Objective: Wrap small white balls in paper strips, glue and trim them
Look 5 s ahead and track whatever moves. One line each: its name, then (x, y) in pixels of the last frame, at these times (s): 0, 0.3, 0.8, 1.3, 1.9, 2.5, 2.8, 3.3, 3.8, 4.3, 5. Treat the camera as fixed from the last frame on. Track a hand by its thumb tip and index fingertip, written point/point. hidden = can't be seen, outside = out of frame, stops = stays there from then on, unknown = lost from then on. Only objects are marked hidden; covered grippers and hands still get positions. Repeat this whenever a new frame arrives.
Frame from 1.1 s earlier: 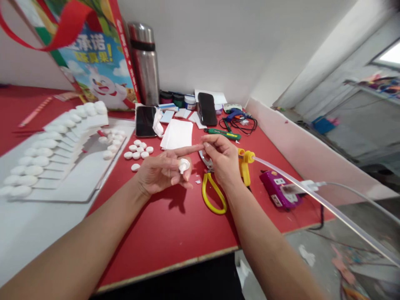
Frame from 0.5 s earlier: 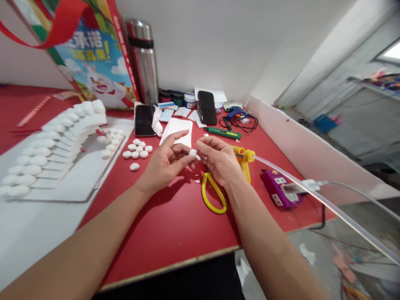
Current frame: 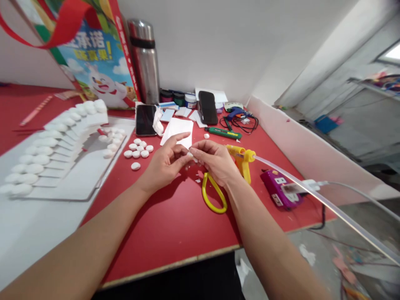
small white paper-wrapped ball: (190, 154) (190, 153) (189, 151) (188, 146) (192, 151) (188, 151) (190, 147) (192, 145) (189, 148) (188, 148) (189, 151)
left hand: (194, 156)/(191, 135) (194, 156)/(195, 138) (194, 156)/(194, 150) (192, 151)/(187, 145) (196, 156)/(191, 150) (192, 155)/(189, 149) (187, 152)/(188, 143) (187, 146)/(183, 146) (178, 133)/(171, 155) (187, 147)/(184, 142) (192, 150)/(192, 148)
right hand: (191, 150)/(193, 150) (190, 151)/(193, 151) (191, 148)/(192, 148) (189, 150)/(192, 145) (197, 143)/(200, 148) (187, 151)/(194, 146) (192, 150)/(195, 145) (195, 148)/(197, 142) (191, 151)/(193, 143) (190, 151)/(193, 145) (189, 151)/(192, 149)

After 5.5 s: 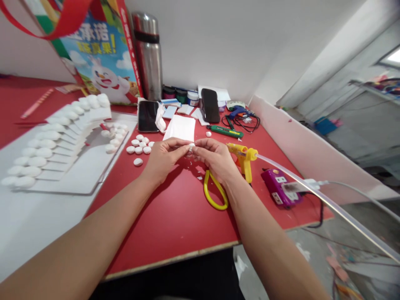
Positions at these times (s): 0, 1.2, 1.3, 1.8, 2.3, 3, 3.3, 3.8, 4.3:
small white paper-wrapped ball: (191, 148) (190, 145) (190, 146) (189, 149) (191, 147) (194, 153) (195, 155) (196, 162) (195, 167)
left hand: (194, 146)/(193, 144) (190, 145)/(190, 140) (190, 145)/(191, 140) (198, 149)/(188, 147) (197, 151)/(193, 143) (196, 152)/(196, 143) (196, 154)/(199, 140) (197, 158)/(205, 145) (197, 163)/(209, 147)
right hand: (191, 147)/(195, 146) (199, 139)/(200, 142) (200, 140)/(202, 143) (202, 136)/(206, 150) (200, 142)/(202, 138) (208, 135)/(204, 142) (204, 137)/(205, 143) (196, 142)/(200, 140) (206, 134)/(206, 143)

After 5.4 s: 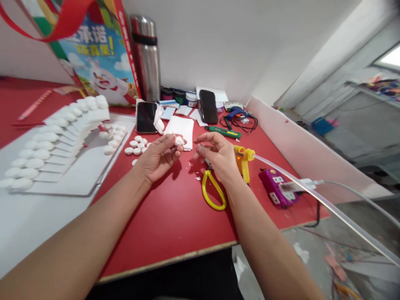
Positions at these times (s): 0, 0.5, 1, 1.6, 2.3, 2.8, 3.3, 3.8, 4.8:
small white paper-wrapped ball: (179, 141) (186, 146) (185, 142) (188, 142) (188, 145) (189, 147) (189, 149) (192, 149) (192, 146)
scissors with yellow and red handles: (209, 172) (209, 172) (209, 168) (220, 165) (203, 168) (203, 168) (204, 170) (214, 168) (218, 167)
left hand: (179, 136)/(178, 137) (187, 142)/(185, 143) (185, 145)/(185, 138) (185, 144)/(185, 140) (189, 148)/(186, 144) (189, 149)/(187, 146) (190, 151)/(188, 149) (191, 150)/(190, 146) (191, 150)/(193, 142)
right hand: (196, 142)/(197, 141) (200, 141)/(196, 136) (210, 172)/(217, 167) (214, 176)/(218, 163) (191, 179)/(205, 162) (191, 176)/(205, 160) (195, 176)/(205, 163) (205, 172)/(215, 166) (207, 180)/(219, 162)

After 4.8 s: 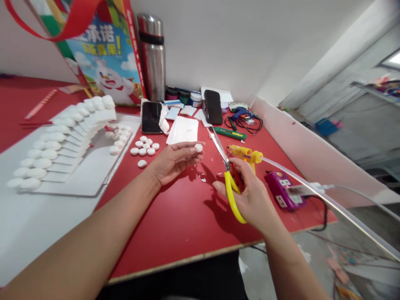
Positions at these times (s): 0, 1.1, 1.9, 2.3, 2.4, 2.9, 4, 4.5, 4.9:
scissors with yellow and red handles: (227, 171) (219, 175) (229, 170) (224, 171) (224, 170) (210, 169) stops
left hand: (198, 152)/(200, 144) (200, 155)/(200, 150) (202, 158)/(203, 149) (201, 156)/(200, 148) (199, 153)/(199, 149) (193, 149)/(196, 145) (204, 152)/(199, 146) (207, 156)/(202, 152) (206, 155)/(204, 147)
right hand: (214, 183)/(226, 164) (210, 187)/(218, 166) (219, 174)/(225, 166) (216, 176)/(223, 167) (216, 175)/(223, 166) (209, 176)/(217, 177) (202, 151)/(205, 152) (202, 154)/(205, 156) (204, 150)/(204, 153)

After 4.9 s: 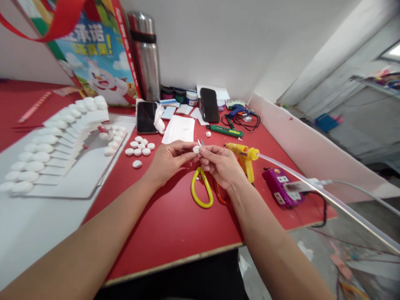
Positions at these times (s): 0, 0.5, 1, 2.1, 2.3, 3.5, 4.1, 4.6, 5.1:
small white paper-wrapped ball: (196, 150) (195, 152) (196, 152) (189, 147) (188, 146) hidden hidden hidden hidden
left hand: (200, 153)/(199, 145) (199, 154)/(200, 148) (201, 155)/(200, 150) (192, 144)/(194, 150) (191, 145)/(194, 147) unknown
right hand: (198, 148)/(199, 152) (195, 149)/(198, 154) (200, 144)/(201, 154) (202, 145)/(200, 146) (203, 144)/(201, 147) (208, 141)/(209, 146) (212, 136)/(211, 147) stops

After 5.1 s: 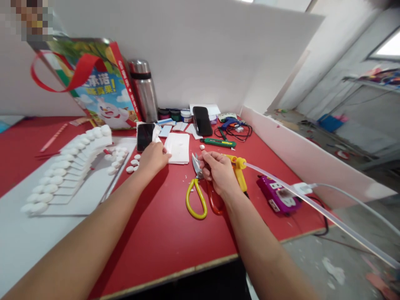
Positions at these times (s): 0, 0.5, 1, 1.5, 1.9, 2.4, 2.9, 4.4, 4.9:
thin white paper sheet: (177, 148) (180, 149) (175, 162) (164, 169) (173, 171) (178, 173) (181, 172) (170, 174) (172, 171)
left hand: (169, 154)/(166, 154) (175, 153)/(171, 151) (168, 159)/(157, 155) (170, 159)/(168, 150) (177, 162)/(175, 146) (178, 160)/(176, 157) (168, 157)/(169, 152) (162, 156)/(165, 155) (165, 155)/(168, 153)
right hand: (201, 149)/(201, 159) (202, 148)/(202, 158) (204, 149)/(203, 154) (187, 142)/(188, 138) (181, 158)/(186, 162) (181, 159)/(182, 157) (186, 156)/(182, 149) (192, 158)/(185, 159) (189, 155)/(186, 147)

